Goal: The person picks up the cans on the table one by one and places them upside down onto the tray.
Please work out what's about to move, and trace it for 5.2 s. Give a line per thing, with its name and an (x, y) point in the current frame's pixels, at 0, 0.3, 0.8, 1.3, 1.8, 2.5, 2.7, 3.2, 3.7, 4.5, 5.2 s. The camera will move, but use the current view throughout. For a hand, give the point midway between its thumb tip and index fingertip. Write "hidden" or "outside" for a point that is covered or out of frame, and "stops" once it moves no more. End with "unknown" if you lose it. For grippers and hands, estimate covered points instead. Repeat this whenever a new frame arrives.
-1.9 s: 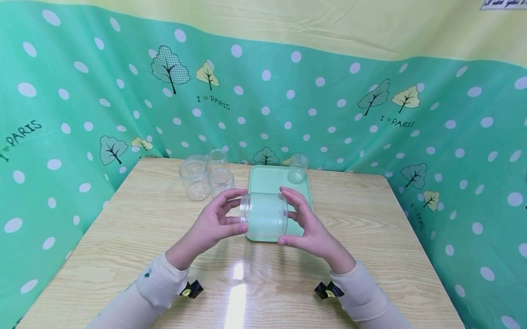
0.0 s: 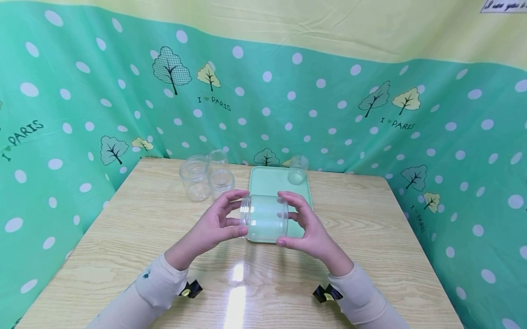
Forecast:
wide clear plastic jar: (265, 218) (265, 218) (267, 216) (274, 203) (279, 185) (278, 170) (277, 167) (272, 165) (268, 163) (269, 166) (267, 168)
left hand: (244, 212) (243, 212) (236, 206) (233, 202) (234, 202) (232, 202) (231, 202) (232, 204) (236, 209) (239, 217) (238, 216)
right hand: (276, 219) (276, 219) (279, 217) (286, 207) (290, 186) (284, 167) (282, 163) (272, 157) (267, 155) (266, 157) (263, 159)

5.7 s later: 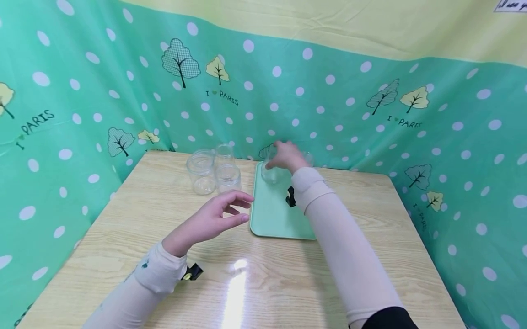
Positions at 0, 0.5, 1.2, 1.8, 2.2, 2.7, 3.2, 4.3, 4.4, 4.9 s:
right hand: (267, 155) (267, 155) (265, 155) (265, 154) (265, 154) (265, 153) (265, 154) (264, 146) (265, 146) (282, 154)

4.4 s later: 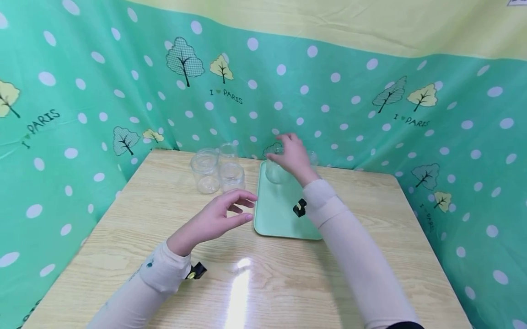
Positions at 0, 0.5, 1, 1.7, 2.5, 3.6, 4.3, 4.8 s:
left hand: (252, 210) (250, 208) (251, 209) (251, 209) (254, 212) (221, 177) (211, 158) (212, 157)
right hand: (269, 145) (286, 153) (303, 178) (307, 185) (306, 189) (312, 188) stops

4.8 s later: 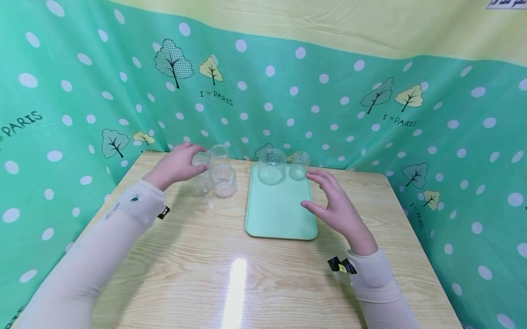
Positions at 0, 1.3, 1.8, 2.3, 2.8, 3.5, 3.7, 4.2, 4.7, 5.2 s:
tall clear plastic jar: (198, 175) (197, 176) (193, 170) (192, 160) (197, 159) (216, 168) (220, 172) (233, 182) (246, 193) (256, 202)
left hand: (202, 159) (204, 164) (197, 161) (187, 150) (192, 149) (206, 161) (211, 167) (219, 177) (227, 185) (234, 193)

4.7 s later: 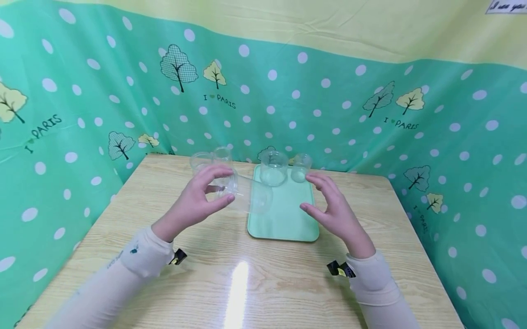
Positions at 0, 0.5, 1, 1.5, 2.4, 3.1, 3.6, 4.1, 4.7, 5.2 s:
tall clear plastic jar: (248, 193) (258, 202) (267, 207) (268, 207) (259, 201) (264, 205) stops
left hand: (230, 186) (236, 194) (241, 199) (242, 199) (232, 195) (237, 198) stops
right hand: (301, 192) (301, 192) (300, 194) (299, 196) (294, 199) (289, 202) (283, 205) (283, 206) stops

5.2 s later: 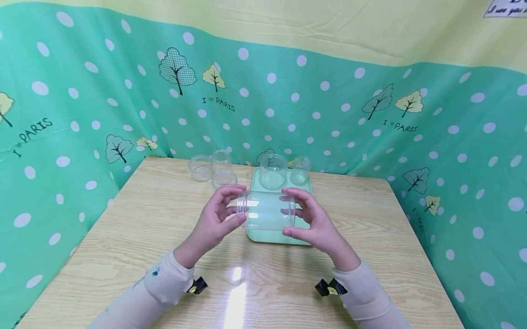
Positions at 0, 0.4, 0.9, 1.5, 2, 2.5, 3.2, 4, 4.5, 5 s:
tall clear plastic jar: (267, 210) (267, 210) (269, 210) (268, 208) (272, 198) (287, 188) (300, 182) (303, 181) (302, 184) (301, 187)
left hand: (240, 204) (240, 205) (237, 205) (236, 203) (233, 200) (234, 205) (226, 215) (216, 218) stops
right hand: (282, 212) (282, 212) (283, 211) (282, 209) (286, 199) (297, 190) (304, 181) (303, 173) (303, 174) (299, 177)

